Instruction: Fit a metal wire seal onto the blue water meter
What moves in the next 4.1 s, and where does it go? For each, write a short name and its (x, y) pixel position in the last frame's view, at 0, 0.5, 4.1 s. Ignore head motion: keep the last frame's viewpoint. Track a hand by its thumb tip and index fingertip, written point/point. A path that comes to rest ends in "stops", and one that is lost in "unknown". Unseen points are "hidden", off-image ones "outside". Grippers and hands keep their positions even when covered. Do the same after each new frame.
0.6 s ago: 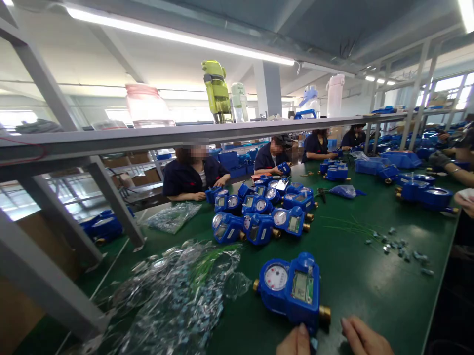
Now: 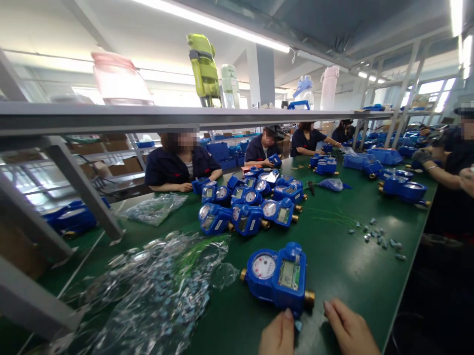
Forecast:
left hand: (289, 308)/(294, 335) (279, 297)/(284, 323) outside
right hand: (325, 307)/(327, 324) (333, 297)/(334, 314) (248, 227)/(261, 219)

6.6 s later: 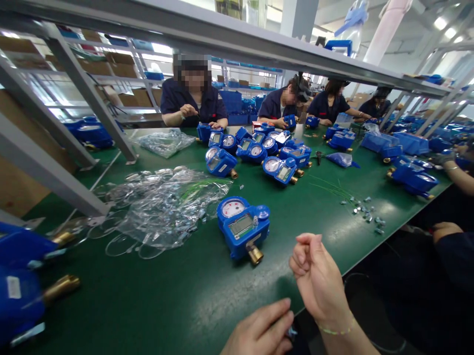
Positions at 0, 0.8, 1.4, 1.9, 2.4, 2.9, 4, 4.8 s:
small pale blue seal: hidden hidden hidden (294, 218) (294, 218) (286, 238) (277, 242) (271, 251)
thin green sealing wire: hidden hidden hidden hidden (260, 242) (269, 263) (261, 257) (264, 257)
right hand: (319, 236)/(302, 241) (284, 217)/(295, 224) (277, 217)/(289, 224) (268, 232)/(270, 234) (265, 238)/(263, 234) (283, 253)/(277, 228) (274, 248)/(275, 230) (274, 260)/(272, 244)

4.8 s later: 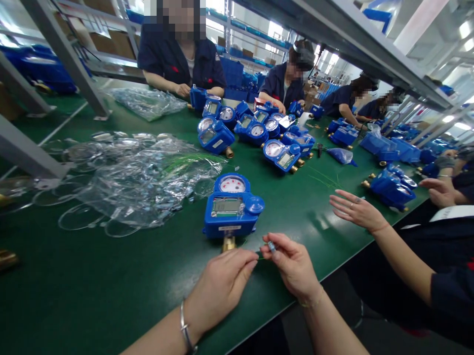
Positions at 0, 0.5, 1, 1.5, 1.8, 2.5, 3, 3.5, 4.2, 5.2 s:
small pale blue seal: (271, 247) (268, 249) (267, 249) (267, 249) (267, 249) (267, 249) (265, 251) (259, 254) (259, 256) (262, 260)
left hand: (253, 265)/(260, 264) (253, 261)/(257, 263) (252, 261)/(257, 262) (252, 262)/(257, 262) (252, 260)/(257, 261) (253, 261)/(257, 262) (252, 262)/(257, 264) (257, 254)/(257, 245) (259, 254)/(261, 259) (260, 257)/(263, 273)
right hand: (273, 256)/(271, 238) (270, 257)/(270, 242) (272, 257)/(270, 242) (272, 257)/(270, 242) (272, 256)/(271, 242) (271, 256)/(270, 242) (265, 261)/(268, 244) (260, 264)/(267, 238) (262, 265)/(259, 259) (266, 262)/(258, 280)

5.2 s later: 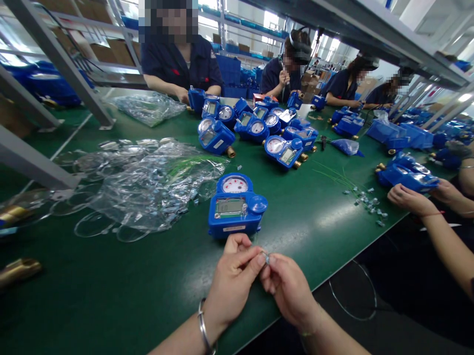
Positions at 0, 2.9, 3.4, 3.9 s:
small pale blue seal: (267, 259) hidden hidden (252, 258)
right hand: (272, 261)/(265, 279) (441, 194)/(406, 200) (443, 189)/(403, 199) (253, 256)/(252, 267)

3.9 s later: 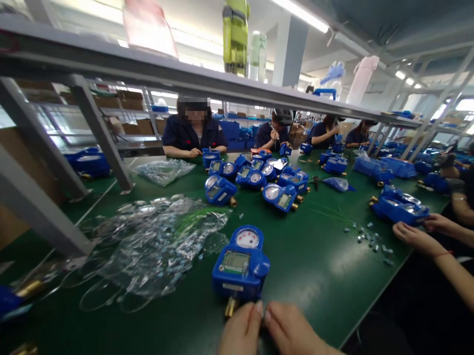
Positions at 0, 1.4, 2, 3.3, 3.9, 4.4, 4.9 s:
blue water meter: (241, 264) (250, 268) (253, 262) (253, 261) (264, 255) (262, 259) (261, 259)
small pale blue seal: (264, 314) hidden hidden (278, 279) hidden hidden hidden
thin green sealing wire: hidden hidden hidden hidden (311, 294) (307, 288) (299, 287)
left hand: (262, 302)/(265, 326) (215, 280)/(217, 270) (221, 290)/(225, 276) unknown
right hand: (265, 311)/(265, 326) (275, 294)/(276, 276) (277, 267)/(278, 240) (288, 299)/(280, 310) (326, 307)/(323, 302) (315, 294)/(315, 287) (309, 293)/(309, 287)

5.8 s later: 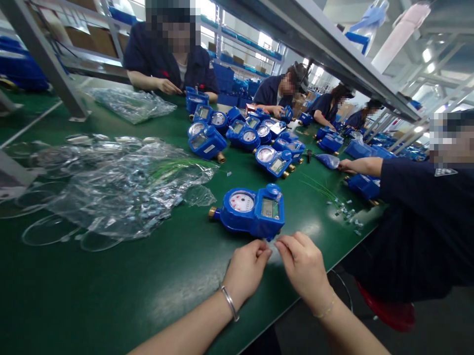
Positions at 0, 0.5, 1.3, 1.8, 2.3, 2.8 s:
thin green sealing wire: (273, 244) (272, 240) (272, 234) stops
small pale blue seal: hidden (242, 279) (289, 255) stops
left hand: (269, 251)/(271, 255) (247, 283)/(251, 281) (275, 255)/(279, 262) (274, 253)/(276, 260) stops
right hand: (281, 245)/(278, 244) (285, 271)/(285, 264) (300, 252)/(287, 249) (300, 251)/(287, 245) stops

